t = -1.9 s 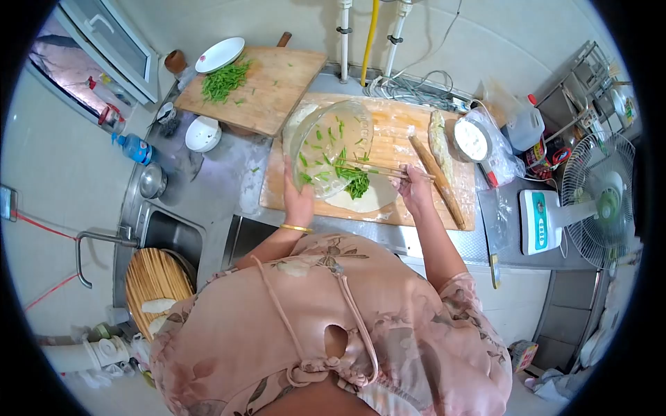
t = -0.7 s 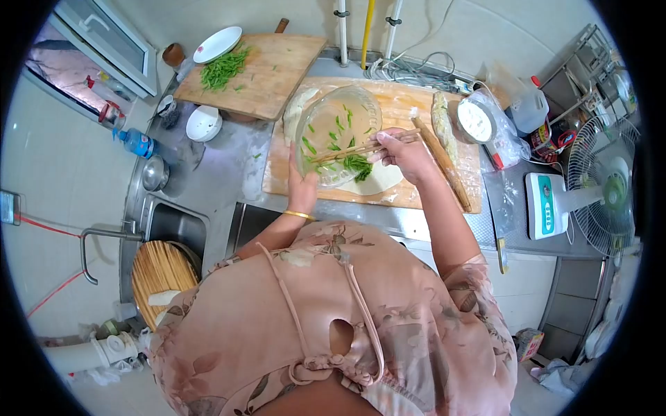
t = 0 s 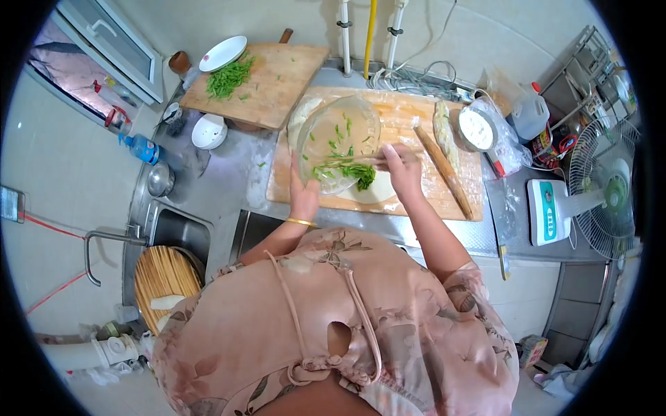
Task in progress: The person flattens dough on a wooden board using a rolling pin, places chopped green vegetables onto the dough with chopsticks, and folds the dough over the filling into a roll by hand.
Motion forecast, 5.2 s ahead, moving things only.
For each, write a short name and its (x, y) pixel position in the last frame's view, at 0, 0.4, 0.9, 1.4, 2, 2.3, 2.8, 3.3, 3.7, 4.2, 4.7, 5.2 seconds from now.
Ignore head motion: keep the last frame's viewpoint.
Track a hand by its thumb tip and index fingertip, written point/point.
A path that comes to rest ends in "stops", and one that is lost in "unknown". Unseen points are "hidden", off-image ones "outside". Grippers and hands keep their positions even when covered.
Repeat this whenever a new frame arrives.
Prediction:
clear glass bowl: (338, 144) (338, 145) (342, 146) (345, 149) (345, 146) (345, 144) (345, 141) (344, 144) (344, 143) (339, 139) (334, 133) (267, 157)
pair of wooden chopsticks: (369, 160) (380, 165) (394, 163) (404, 134) (401, 162) (389, 175) (388, 160) (403, 134) (399, 138) (420, 158) (397, 179) (397, 139)
right hand: (388, 145)/(382, 151) (395, 152)/(388, 156) (411, 150)/(401, 154) (434, 131)/(423, 133) (420, 152)/(411, 157) (414, 165)/(407, 169) (412, 154)/(404, 157) (431, 130)/(421, 131) (424, 134)/(416, 136) (432, 153)/(424, 151) (423, 176)/(415, 176) (432, 133)/(422, 135)

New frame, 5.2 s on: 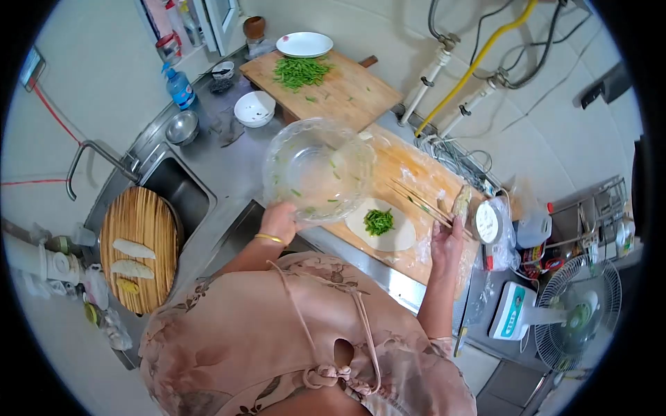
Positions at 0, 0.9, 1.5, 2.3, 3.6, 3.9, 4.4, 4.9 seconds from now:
clear glass bowl: (317, 171) (240, 163) (235, 157) stops
pair of wooden chopsticks: (429, 207) (247, 173) (250, 169) (246, 174) (418, 249) (408, 244) (427, 258) (435, 256)
left hand: (296, 206)/(298, 187) (233, 189)/(237, 183) (300, 207)/(303, 203) (240, 184)/(255, 186) (297, 166)/(295, 163) (360, 211)/(360, 207) (358, 213)/(359, 210) (347, 208)/(348, 200)
right hand: (460, 217)/(452, 215) (258, 195)/(251, 185) (383, 246)/(387, 237) (336, 226)/(335, 216) (421, 250)/(422, 249) (417, 248)/(413, 245) (439, 260)/(433, 258) (447, 259)/(440, 257)

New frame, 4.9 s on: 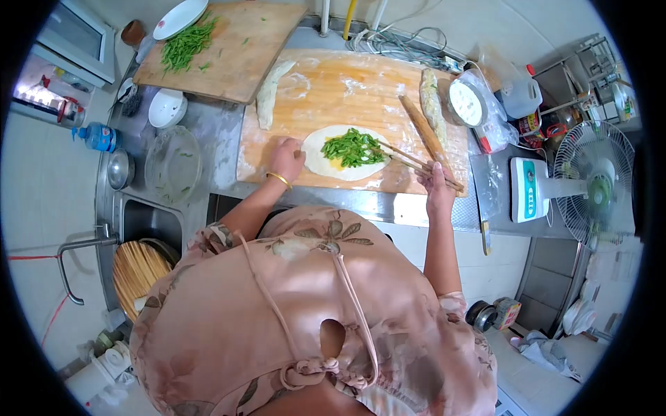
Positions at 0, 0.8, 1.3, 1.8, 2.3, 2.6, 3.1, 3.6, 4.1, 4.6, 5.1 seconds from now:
pair of wooden chopsticks: (419, 165) (344, 174) (388, 166) (389, 167) (402, 163) (385, 158) (386, 170) (411, 171) (418, 189) (403, 167) (375, 163)
handful of chopped greens: hidden hidden hidden hidden hidden hidden (187, 36) (236, 33) (349, 138) hidden hidden
left hand: (301, 153)/(298, 143) (305, 155)/(299, 146) (305, 156)/(303, 145) (304, 155)/(301, 147) (297, 148)/(297, 143) (187, 61)/(182, 58) (189, 35)/(191, 32) (236, 32)/(239, 27) (347, 141)/(347, 134) (333, 146)/(328, 146) (314, 152)/(316, 140)
right hand: (435, 164)/(427, 163) (346, 181)/(345, 176) (398, 160)/(390, 161) (409, 163)/(398, 164) (431, 162)/(421, 162) (413, 156)/(404, 155) (417, 173)/(408, 171) (433, 171)/(424, 169) (439, 189)/(430, 187) (419, 163)/(410, 163) (390, 158)/(381, 160)

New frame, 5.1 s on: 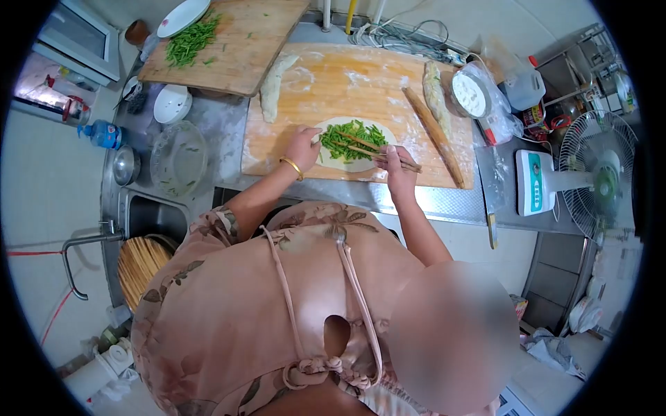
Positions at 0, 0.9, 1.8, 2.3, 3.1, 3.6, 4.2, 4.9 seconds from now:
pair of wooden chopsticks: (379, 153) (393, 159) (429, 168) (414, 159) (388, 151) (374, 155) (396, 161) (415, 163)
left hand: (318, 144)/(320, 131) (317, 166)/(317, 154) (347, 177)/(347, 174) (347, 166)/(346, 165) (306, 159)/(306, 154) (310, 156)/(314, 140) (326, 163)/(336, 154) (356, 173)/(363, 158)
right hand: (394, 147)/(385, 150) (413, 153)/(402, 155) (448, 166)/(441, 166) (430, 156)/(421, 156) (407, 147)/(399, 148) (393, 147)/(385, 150) (417, 158)/(409, 158) (433, 160)/(428, 158)

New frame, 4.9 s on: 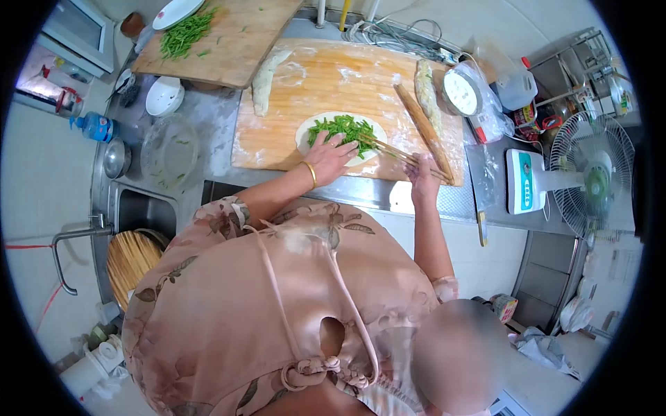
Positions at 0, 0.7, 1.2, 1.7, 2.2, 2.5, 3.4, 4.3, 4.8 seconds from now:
pair of wooden chopsticks: (405, 158) (407, 159) (396, 162) (276, 141) (264, 146) (344, 153) (369, 156) (148, 177) (161, 173)
left hand: (346, 167)/(353, 152) (346, 158)/(348, 141) (338, 178)/(342, 161) (296, 156)/(310, 154) (262, 147)/(271, 143) (344, 145)/(349, 147) (333, 144)/(336, 149) (156, 168)/(157, 166) (176, 168)/(179, 168)
right hand: (424, 155)/(418, 154) (428, 157)/(420, 158) (420, 158)/(412, 161) (313, 127)/(309, 129) (306, 135)/(299, 137) (376, 153)/(368, 153) (402, 158)/(394, 159) (259, 190)/(254, 182) (298, 187)/(296, 181)

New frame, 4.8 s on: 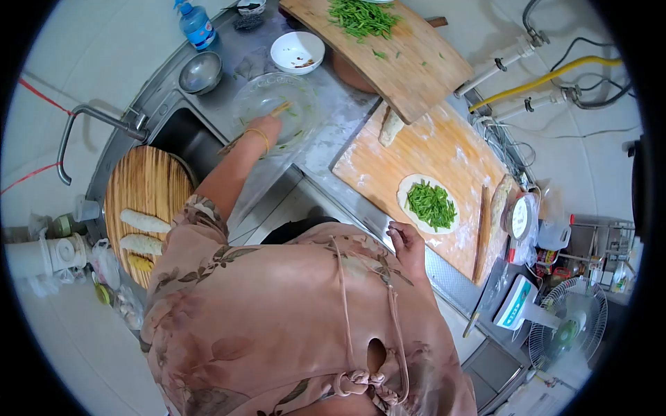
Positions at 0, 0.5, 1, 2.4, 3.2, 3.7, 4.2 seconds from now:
left hand: (270, 132)/(270, 132) (264, 139)/(261, 135) (375, 155)/(370, 154) (409, 213)/(410, 211) (434, 201)/(438, 197) (431, 212)/(435, 206) (429, 209)/(436, 203)
right hand: (390, 232)/(390, 226) (411, 246)/(413, 240) (443, 246)/(445, 242) (446, 228)/(449, 222) (453, 218)/(457, 213) (442, 221)/(447, 214) (441, 221)/(448, 209)

